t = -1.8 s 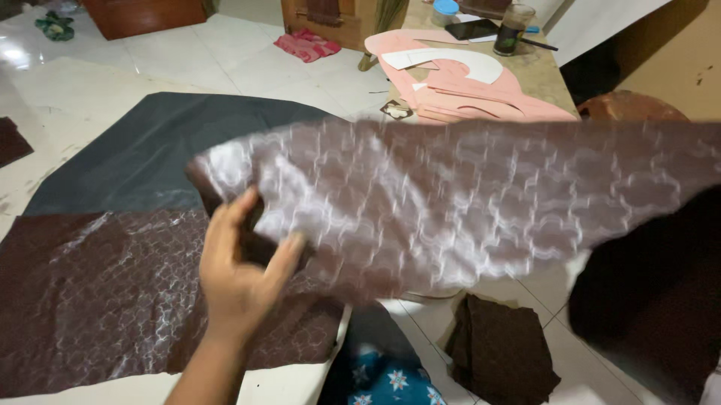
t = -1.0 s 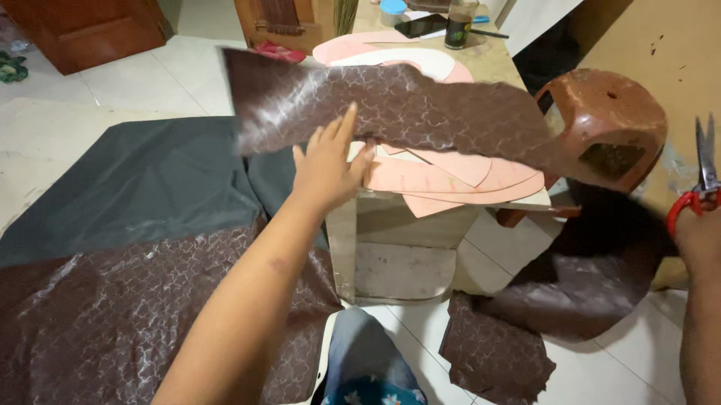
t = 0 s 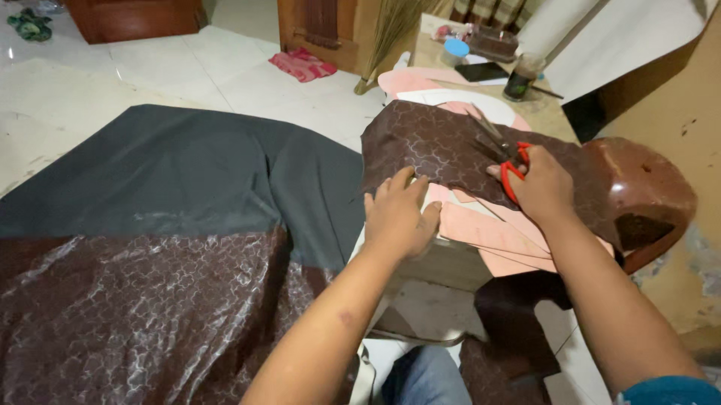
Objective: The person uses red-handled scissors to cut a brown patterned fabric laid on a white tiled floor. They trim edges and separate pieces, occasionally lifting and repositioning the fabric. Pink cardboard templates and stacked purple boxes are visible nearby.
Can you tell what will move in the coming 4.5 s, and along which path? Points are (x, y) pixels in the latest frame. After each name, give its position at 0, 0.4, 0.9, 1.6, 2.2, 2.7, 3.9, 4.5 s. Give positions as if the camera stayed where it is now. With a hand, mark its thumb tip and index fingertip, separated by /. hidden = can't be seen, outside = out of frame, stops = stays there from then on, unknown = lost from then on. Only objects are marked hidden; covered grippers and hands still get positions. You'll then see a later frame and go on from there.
red-handled scissors: (506, 155) (533, 175) (551, 197) (530, 186) (535, 211) (545, 209) stops
long brown flower-patterned fabric strip: (479, 152) (474, 169) (481, 183) (454, 167) (465, 232) (470, 232) (453, 231) (464, 234)
left hand: (438, 206)/(423, 175) (425, 215)/(411, 185) (374, 186)/(390, 197) (343, 152)/(356, 156) (352, 307)/(374, 320) (365, 328)/(382, 340) (267, 306)/(264, 288) (253, 321)/(273, 302)
right hand: (491, 171)/(523, 156) (518, 192)/(551, 179) (534, 211)/(562, 210) (517, 211)/(542, 186) (523, 232)/(550, 205) (530, 232)/(556, 208) (534, 236)/(567, 222) (528, 237)/(563, 223)

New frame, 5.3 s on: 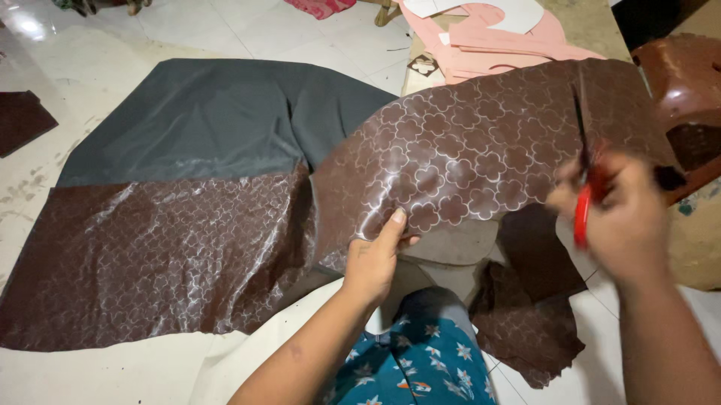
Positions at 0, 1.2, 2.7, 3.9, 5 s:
red-handled scissors: (586, 171) (453, 260) (444, 248) (459, 239) (440, 239)
long brown flower-patterned fabric strip: (496, 146) (507, 139) (510, 137) (511, 143) (507, 143)
right hand: (556, 201)/(591, 172) (447, 277)/(437, 272) (445, 258)/(429, 264) (469, 252)/(451, 263) (450, 242)/(441, 271)

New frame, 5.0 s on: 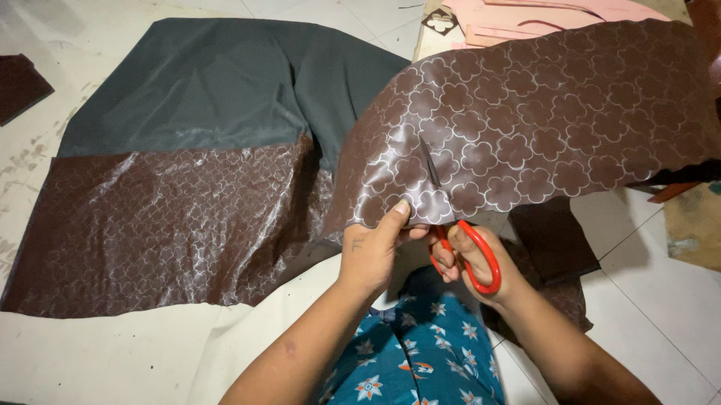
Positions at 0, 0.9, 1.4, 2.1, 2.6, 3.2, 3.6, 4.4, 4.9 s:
red-handled scissors: (453, 223) (451, 224) (443, 209) (446, 212) (439, 215) (433, 190) (433, 185) (430, 192) (429, 191)
long brown flower-patterned fabric strip: (535, 118) (532, 122) (516, 126) (515, 125) (506, 128) (506, 128) (503, 129) stops
left hand: (404, 205)/(419, 211) (379, 196)/(396, 187) (382, 208)/(404, 220) (371, 205)/(376, 186) (354, 198)/(370, 214) (359, 208)/(375, 224) (357, 206)/(372, 211) (364, 213)/(377, 237) (365, 214)/(379, 234)
right hand: (464, 227)/(452, 256) (449, 230)/(428, 247) (439, 218)/(431, 242) (438, 225)/(441, 263) (447, 217)/(435, 250) (432, 196)/(416, 199) (444, 194)/(428, 213) (436, 198)/(424, 219) (432, 193)/(412, 218)

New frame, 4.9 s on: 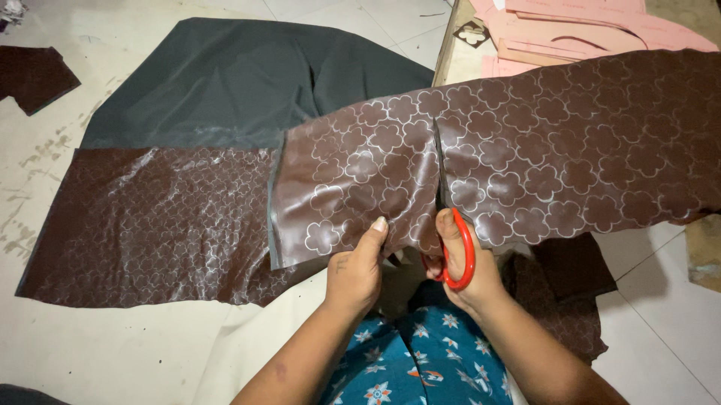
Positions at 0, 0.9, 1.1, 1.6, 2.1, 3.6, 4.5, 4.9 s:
red-handled scissors: (447, 206) (451, 180) (457, 177) (467, 171) (448, 174) (448, 175) (444, 180) (422, 186)
long brown flower-patterned fabric strip: (524, 152) (529, 143) (534, 136) (534, 129) (540, 141) (548, 149) (550, 150) (561, 250)
left hand: (380, 226)/(393, 246) (368, 224)/(380, 224) (361, 219)/(368, 208) (349, 215)/(359, 212) (332, 225)/(350, 233) (341, 234)/(356, 229) (339, 236)/(354, 229) (281, 256)/(298, 244)
right hand: (450, 208)/(428, 232) (470, 178)/(443, 207) (474, 177)/(451, 205) (478, 178)/(468, 198) (460, 182)/(446, 201) (450, 178)/(414, 182) (444, 205)/(438, 188) (416, 197)/(420, 200)

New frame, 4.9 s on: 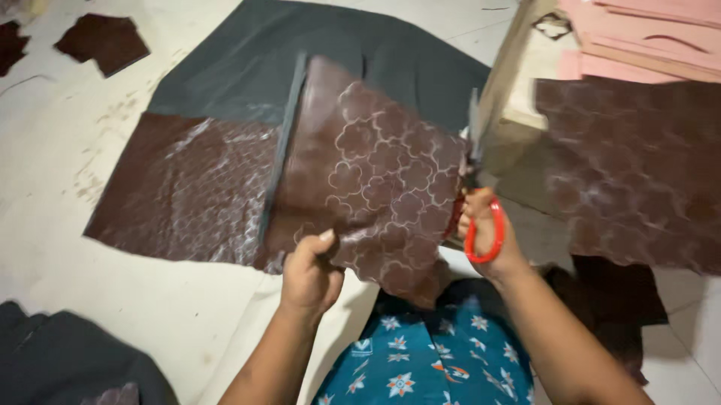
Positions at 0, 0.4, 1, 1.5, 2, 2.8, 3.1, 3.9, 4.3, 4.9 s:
red-handled scissors: (473, 183) (474, 179) (473, 191) (561, 179) outside (598, 362) (618, 349) outside outside outside
long brown flower-patterned fabric strip: (636, 174) (636, 174) (636, 174) (636, 174) (636, 174) (606, 291) (597, 305) (679, 372) (707, 350) (700, 289)
square brown fabric piece with grey edge: (366, 186) (371, 217) (390, 249) (425, 181) outside outside stops
left hand: (326, 234)/(344, 225) (316, 232)/(309, 217) (353, 243)/(367, 221) (441, 292)/(475, 269) (478, 315)/(509, 298) (481, 290)/(495, 275) (474, 303)/(487, 283) (612, 326)/(690, 355) outside (678, 230)/(707, 191)
right hand: (465, 193)/(469, 197) (431, 217)/(428, 193) (446, 218)/(449, 201) (545, 216)/(521, 192) outside (579, 343)/(593, 353) (590, 330)/(607, 332) outside outside outside

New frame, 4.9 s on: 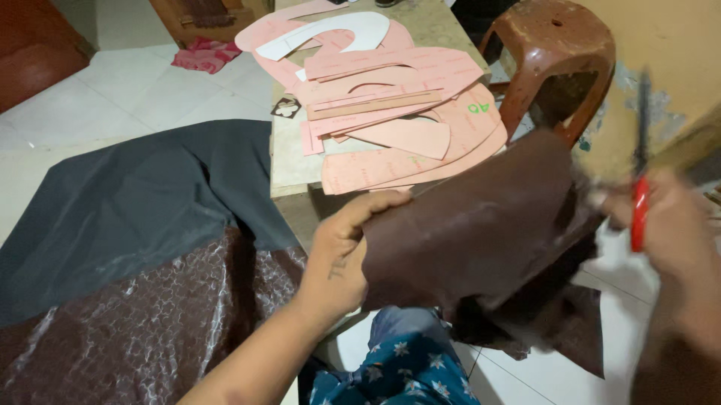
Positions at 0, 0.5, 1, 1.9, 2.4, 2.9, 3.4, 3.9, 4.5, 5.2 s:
red-handled scissors: (640, 180) (415, 23) (461, 226) (449, 300) (430, 291) (425, 282) (426, 284) (428, 281) (412, 260) (407, 275)
long brown flower-patterned fabric strip: (484, 231) (404, 144) (365, 151) (379, 147) (385, 161) stops
left hand: (387, 227)/(396, 188) (326, 245)/(346, 231) (328, 249)/(359, 249) (348, 236)/(369, 235) (349, 259)/(372, 259) (349, 262)/(374, 266) (350, 262)/(374, 269) (338, 266)/(363, 260) (339, 269)/(367, 268) (337, 273)/(363, 268)
right hand: (597, 203)/(611, 202) (411, 43)/(425, 1) (452, 252)/(454, 228) (462, 326)/(441, 311) (434, 314)/(422, 302) (432, 302)/(418, 300) (435, 299)/(420, 302) (439, 293)/(426, 303) (429, 265)/(413, 283) (412, 286)/(401, 299)

